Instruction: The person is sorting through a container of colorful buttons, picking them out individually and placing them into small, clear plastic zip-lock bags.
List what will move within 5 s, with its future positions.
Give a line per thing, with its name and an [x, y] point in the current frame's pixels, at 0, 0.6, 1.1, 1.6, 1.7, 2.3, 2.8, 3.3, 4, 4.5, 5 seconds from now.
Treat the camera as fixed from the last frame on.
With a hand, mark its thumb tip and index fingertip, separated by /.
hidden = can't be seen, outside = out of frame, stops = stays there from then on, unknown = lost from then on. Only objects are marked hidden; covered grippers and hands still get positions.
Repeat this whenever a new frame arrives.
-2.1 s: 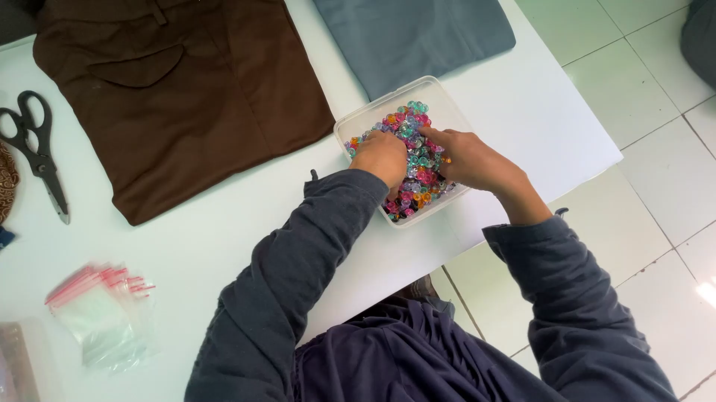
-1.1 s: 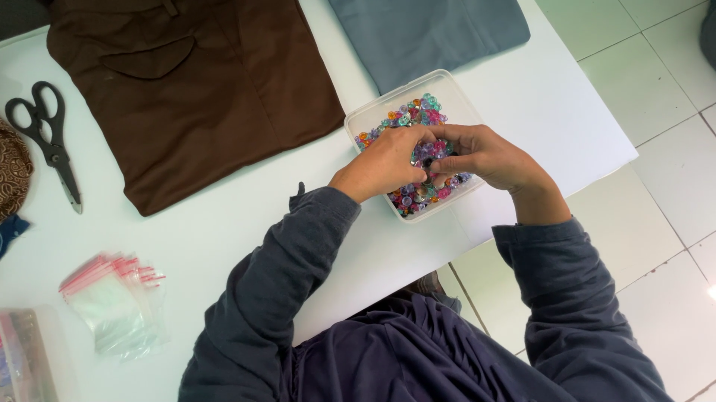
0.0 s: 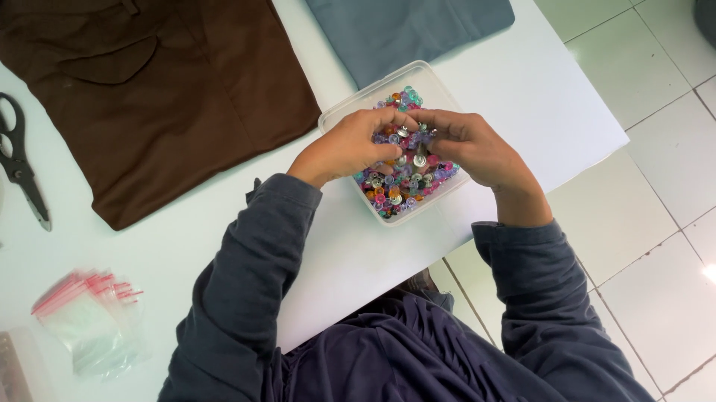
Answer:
silver metal button: hidden [417, 124] [412, 132] [395, 126] [390, 128] [269, 204] [273, 218] [270, 218] stops
left hand: [397, 153]/[414, 129] [417, 126]/[424, 123] [407, 134]/[410, 131] [393, 132]/[399, 132] [387, 132]/[393, 125] [260, 214]/[259, 201] [263, 221]/[261, 214] [258, 198]/[266, 189] [415, 134]/[414, 135] [414, 130]/[417, 127] [401, 158]/[408, 139]
right hand: [429, 150]/[400, 117] [424, 146]/[411, 122] [421, 142]/[409, 123] [393, 136]/[396, 123] [386, 137]/[389, 125] [273, 213]/[267, 201] [275, 219]/[268, 216] [287, 220]/[274, 214] [433, 141]/[423, 137] [425, 130]/[419, 120] [405, 159]/[409, 112]

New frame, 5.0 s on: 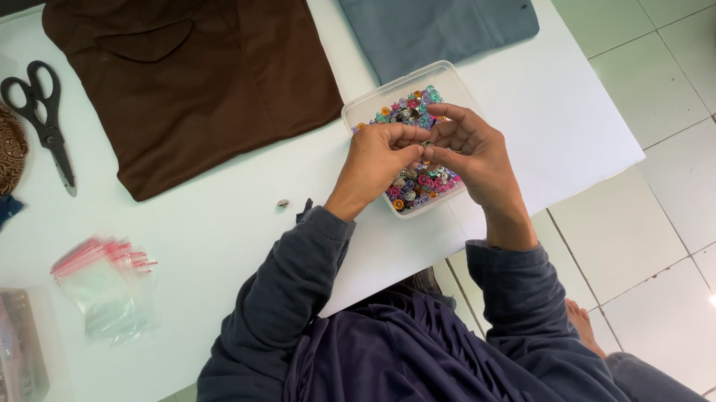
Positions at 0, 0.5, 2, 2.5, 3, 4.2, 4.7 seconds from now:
silver metal button: [425, 145] [389, 164] [293, 199] [290, 198] stops
left hand: [418, 151]/[426, 134] [383, 172]/[385, 138] [277, 209]/[273, 191] [296, 180]/[300, 164] [437, 154]/[439, 154] [392, 134]/[396, 139] [389, 121]/[391, 130]
right hand: [421, 153]/[429, 108] [389, 160]/[393, 118] [294, 200]/[274, 174] [317, 186]/[302, 171] [456, 168]/[445, 155] [440, 155]/[431, 149] [424, 138]/[410, 133]

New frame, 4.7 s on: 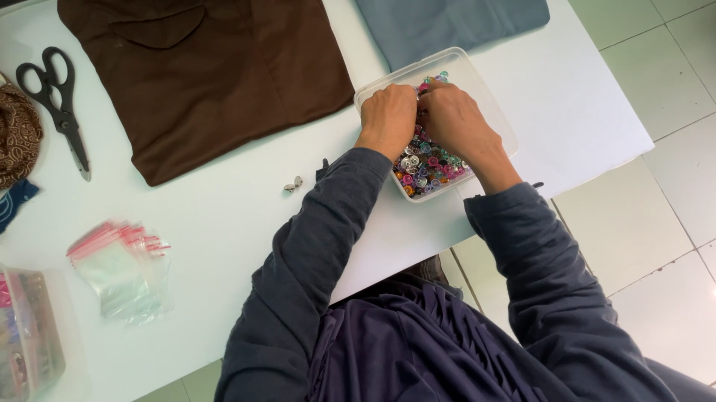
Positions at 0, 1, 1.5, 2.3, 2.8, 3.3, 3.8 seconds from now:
silver metal button: hidden hidden [434, 109] [333, 143] [304, 180] [305, 174] [305, 174]
left hand: [400, 107]/[401, 115] [396, 111]/[399, 120] [426, 118]/[425, 104] [323, 151]/[329, 155] [290, 194]/[287, 178] [294, 193]/[289, 176] [374, 116]/[393, 112]
right hand: [434, 124]/[420, 119] [434, 121]/[426, 123] [442, 106]/[436, 99] [333, 141]/[327, 137] [307, 174]/[295, 173] [313, 172]/[300, 167] [439, 103]/[412, 103]

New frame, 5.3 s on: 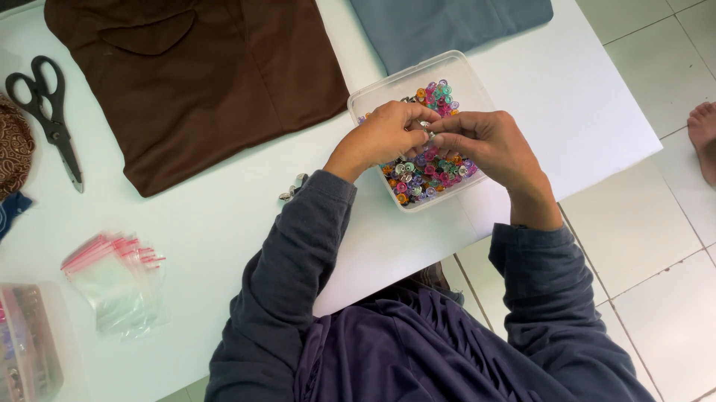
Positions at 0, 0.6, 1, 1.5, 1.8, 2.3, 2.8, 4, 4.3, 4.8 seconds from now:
silver metal button: [427, 130] [434, 127] [410, 127] [284, 190] [302, 192] [304, 191] hidden hidden hidden [304, 187]
left hand: [422, 138]/[436, 123] [430, 133]/[431, 131] [398, 131]/[403, 141] [272, 187]/[284, 192] [277, 199]/[279, 185] [296, 209]/[291, 186] [335, 166]/[344, 149] [420, 130]/[419, 137] [424, 136]/[430, 129] [419, 138]/[416, 132]
right hand: [433, 140]/[430, 128] [435, 127]/[435, 137] [407, 138]/[413, 132] [285, 191]/[291, 184] [307, 188]/[309, 189] [313, 187]/[311, 186] [361, 169]/[353, 160] [447, 111]/[434, 99] [450, 109]/[440, 95] [455, 121]/[436, 118]

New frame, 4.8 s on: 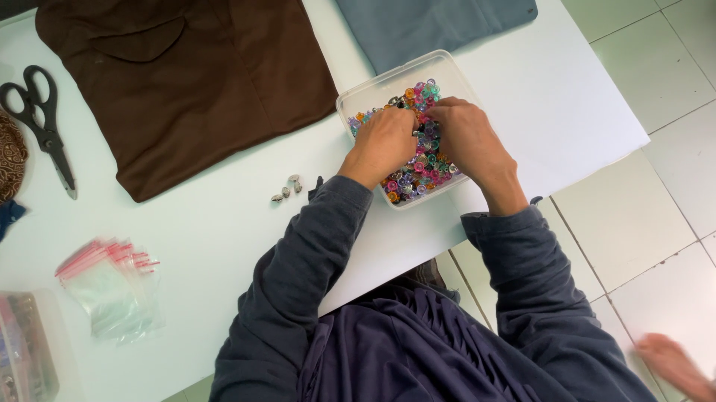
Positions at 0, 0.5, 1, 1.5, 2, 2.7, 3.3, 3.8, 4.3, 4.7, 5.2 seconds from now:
dark metal button: hidden hidden hidden hidden hidden [412, 141] [407, 125] [400, 123] [388, 125] [298, 160] [302, 184]
left hand: [409, 137]/[407, 131] [403, 127]/[412, 117] [398, 132]/[412, 111] [395, 138]/[408, 106] [392, 141]/[399, 130] [406, 134]/[413, 115] [402, 126]/[411, 100] [399, 121]/[404, 83] [385, 128]/[390, 123] [281, 165]/[303, 152] [294, 205]/[289, 177]
right hand: [444, 119]/[425, 116] [429, 138]/[414, 119] [435, 137]/[416, 118] [422, 140]/[410, 118] [412, 146]/[408, 129] [412, 139]/[409, 129] [413, 124]/[410, 115] [406, 123]/[404, 123] [391, 127]/[392, 131] [309, 157]/[307, 156] [310, 179]/[312, 180]

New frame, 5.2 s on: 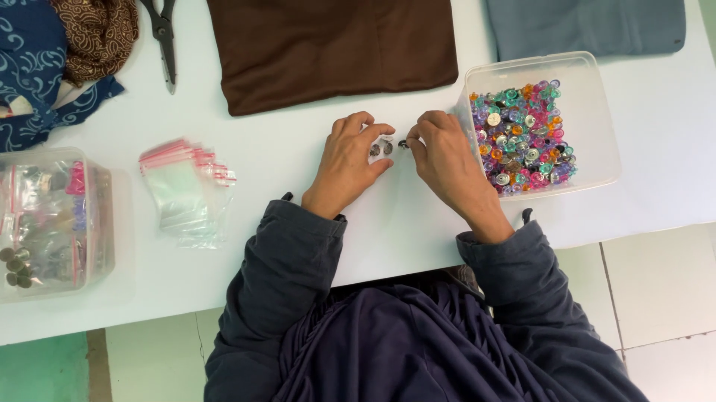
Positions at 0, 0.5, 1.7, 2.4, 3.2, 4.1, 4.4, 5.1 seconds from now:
silver metal button: hidden hidden hidden [516, 111] [403, 140] [374, 162] stops
left hand: [386, 163]/[391, 133] [378, 148]/[389, 127] [511, 105]/[522, 103] [512, 110]/[513, 112] [393, 143]/[404, 130] [356, 172]/[361, 168] [403, 154]/[411, 147] [510, 137]/[503, 142]
right hand: [413, 141]/[413, 143] [418, 139]/[410, 134] [549, 130]/[542, 118] [527, 113]/[525, 110] [409, 145]/[408, 133] [381, 165]/[376, 156] [433, 170]/[430, 163] [523, 149]/[521, 135]

